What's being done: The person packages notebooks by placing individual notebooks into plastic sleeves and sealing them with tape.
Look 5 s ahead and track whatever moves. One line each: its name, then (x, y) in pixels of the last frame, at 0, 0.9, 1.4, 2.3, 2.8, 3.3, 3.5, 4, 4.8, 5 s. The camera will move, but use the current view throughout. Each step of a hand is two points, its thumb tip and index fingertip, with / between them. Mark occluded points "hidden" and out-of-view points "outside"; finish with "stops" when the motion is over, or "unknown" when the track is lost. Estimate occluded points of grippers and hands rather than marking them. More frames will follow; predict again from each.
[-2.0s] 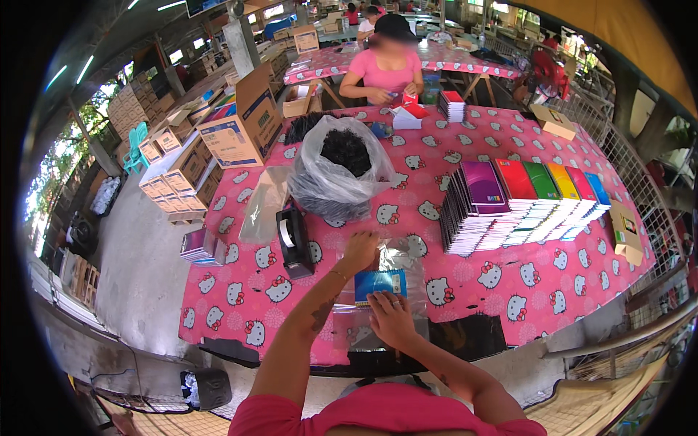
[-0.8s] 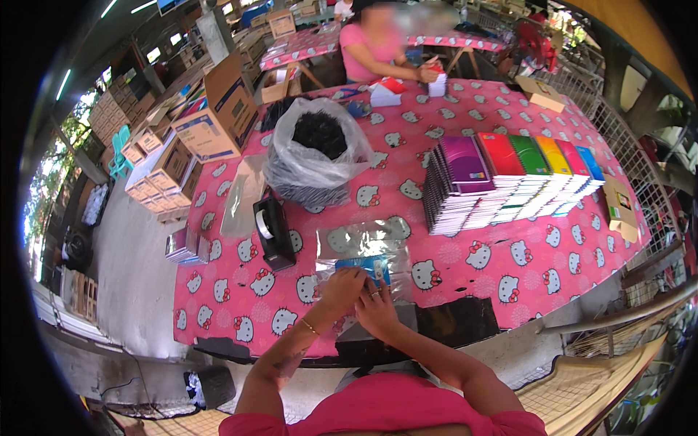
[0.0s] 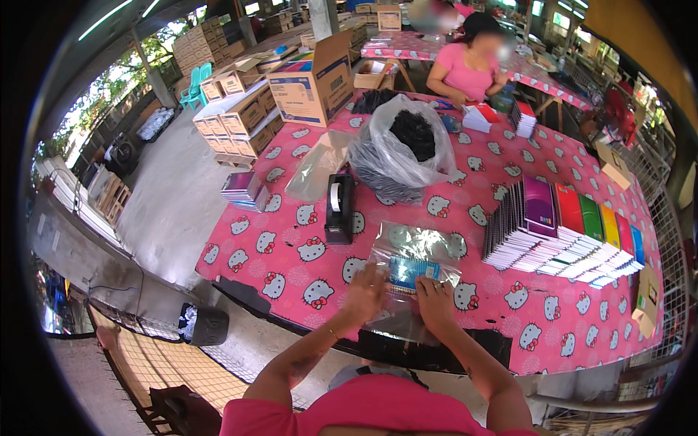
left hand: (384, 285)/(384, 271) (381, 265)/(379, 264) (408, 291)/(401, 278) (326, 220)/(327, 222) (366, 258)/(369, 249) (394, 254)/(400, 249) (412, 256)/(419, 250) (402, 254)/(396, 233) (400, 277)/(407, 262) (403, 264)/(407, 252)
right hand: (418, 295)/(420, 281) (415, 299)/(418, 285) (415, 284)/(422, 266) (405, 272)/(405, 256) (399, 280)/(400, 260) (428, 278)/(440, 248) (417, 294)/(411, 267) (421, 251)/(418, 237) (417, 277)/(416, 260) (415, 273)/(415, 257)

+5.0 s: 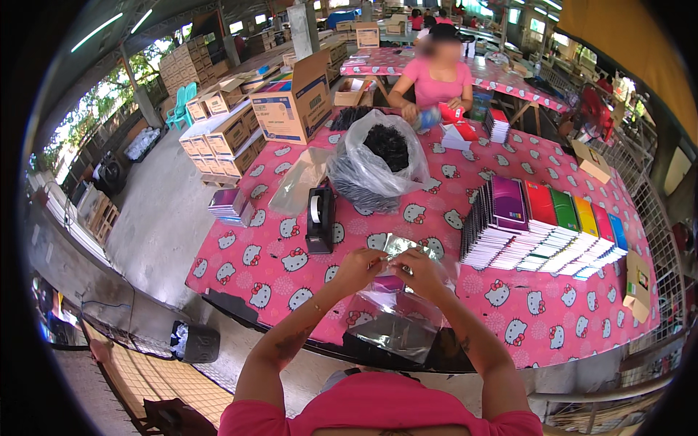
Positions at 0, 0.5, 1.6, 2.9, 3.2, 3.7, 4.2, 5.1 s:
bundle of spiral notebooks with blue and purple covers: (388, 278) (392, 274) (387, 277) (390, 285) (390, 284) (385, 284) (379, 288) (387, 293)
clear plastic sleeve: (390, 274) (394, 270) (391, 273) (393, 281) (391, 279) (385, 281) (380, 285) (392, 290)
left hand: (382, 268)/(384, 256) (337, 232)/(328, 226) (393, 259)/(388, 251) (380, 305)/(362, 274) (384, 288)/(374, 262) (317, 233)/(317, 233) (353, 263)/(359, 256) (406, 265)/(409, 236)
right hand: (393, 275)/(392, 260) (400, 261)/(406, 248) (396, 260)/(404, 249) (412, 284)/(415, 268) (392, 296)/(403, 269) (371, 283)/(376, 270) (367, 279)/(374, 267) (385, 306)/(390, 281)

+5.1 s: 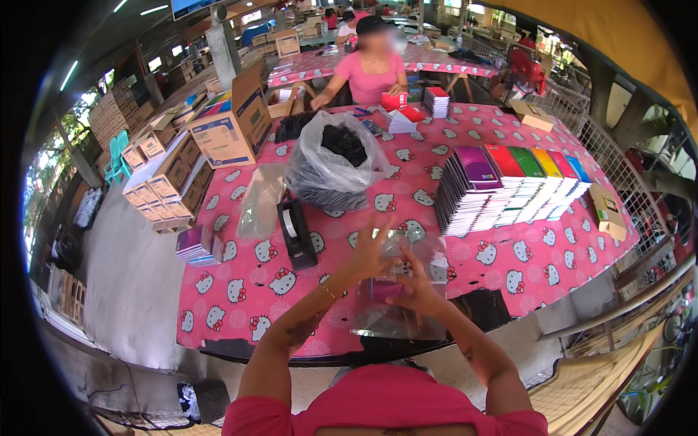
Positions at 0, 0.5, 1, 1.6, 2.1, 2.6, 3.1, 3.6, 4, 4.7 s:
bundle of spiral notebooks with blue and purple covers: (389, 283) (383, 280) (386, 283) (385, 282) (391, 278) (388, 272) (392, 277) (390, 281) (389, 278) (184, 235)
clear plastic sleeve: (393, 279) (383, 275) (388, 279) (388, 276) (390, 273) (387, 267) (391, 271) (390, 275) (389, 272) (187, 235)
left hand: (398, 251)/(392, 223) (377, 272)/(378, 251) (392, 272)/(393, 256) (383, 278)/(384, 255) (388, 267)/(384, 262) (368, 257)/(354, 248) (298, 253)/(299, 254) (386, 258)/(379, 253) (351, 262)/(353, 256) (182, 238)/(184, 250)
right hand: (391, 296)/(389, 271) (391, 274)/(388, 253) (394, 281)/(394, 266) (390, 281)/(396, 266) (397, 274)/(394, 261) (394, 266)/(394, 250) (395, 260)/(394, 247) (390, 262)/(390, 249) (398, 258)/(398, 249) (416, 283)/(411, 274)

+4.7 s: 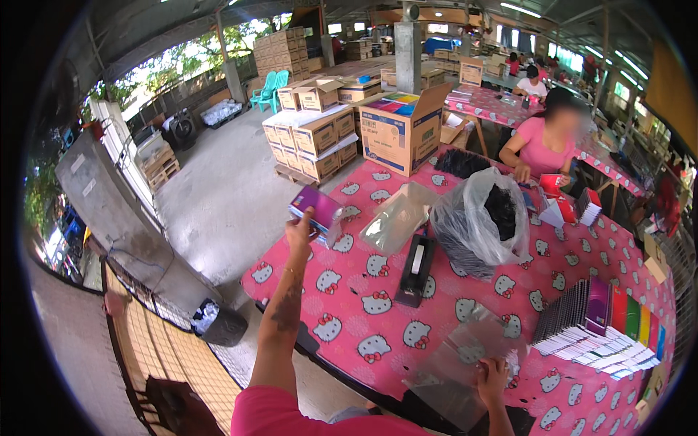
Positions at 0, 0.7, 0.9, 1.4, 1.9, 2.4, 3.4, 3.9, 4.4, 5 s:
blue spiral notebook: (661, 342) (661, 342) (661, 342) (661, 342) (661, 342) (661, 342) (627, 399) (570, 409) (572, 413) (629, 416)
pink spiral notebook: (653, 334) (653, 334) (653, 334) (653, 334) (653, 334) (653, 334) (665, 347) (576, 404) (586, 410) (600, 419)
yellow spiral notebook: (645, 326) (645, 326) (645, 326) (645, 326) (645, 326) (645, 326) (645, 326) (645, 326) (645, 326) (639, 358)
green spiral notebook: (633, 317) (633, 317) (633, 317) (633, 317) (633, 317) (633, 317) (633, 317) (633, 317) (633, 317) (631, 340)
left hand: (311, 208)/(305, 217) (296, 193)/(300, 199) (301, 200)/(304, 204) (281, 203)/(282, 205) (294, 214)/(304, 208) (393, 290)/(389, 274) (646, 363)/(656, 357) (548, 409)/(556, 407) (550, 423)/(559, 418) (617, 354)/(628, 341)
right hand: (482, 372)/(484, 362) (482, 376)/(485, 366) (484, 376)/(487, 366) (482, 374)/(485, 362) (491, 375)/(510, 370) (481, 361)/(501, 354) (608, 422)/(616, 412) (573, 402)/(575, 389) (564, 407)/(572, 402) (628, 383)/(635, 377)

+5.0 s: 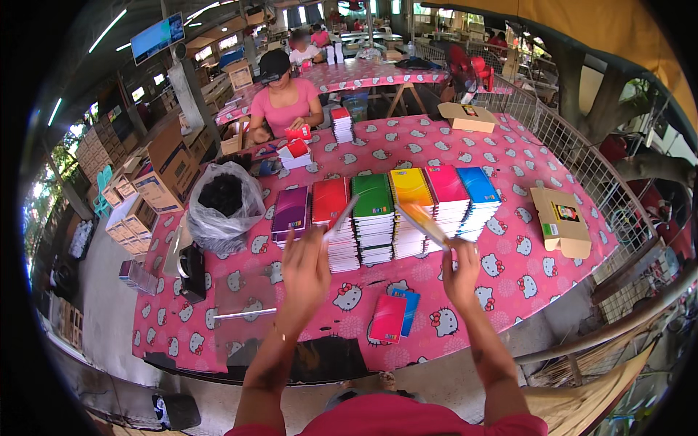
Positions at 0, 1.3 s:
yellow spiral notebook: (422, 222) (406, 320)
left hand: (325, 244)/(323, 224) (409, 274)/(398, 273)
right hand: (449, 252)/(448, 241) (440, 248)/(434, 229)

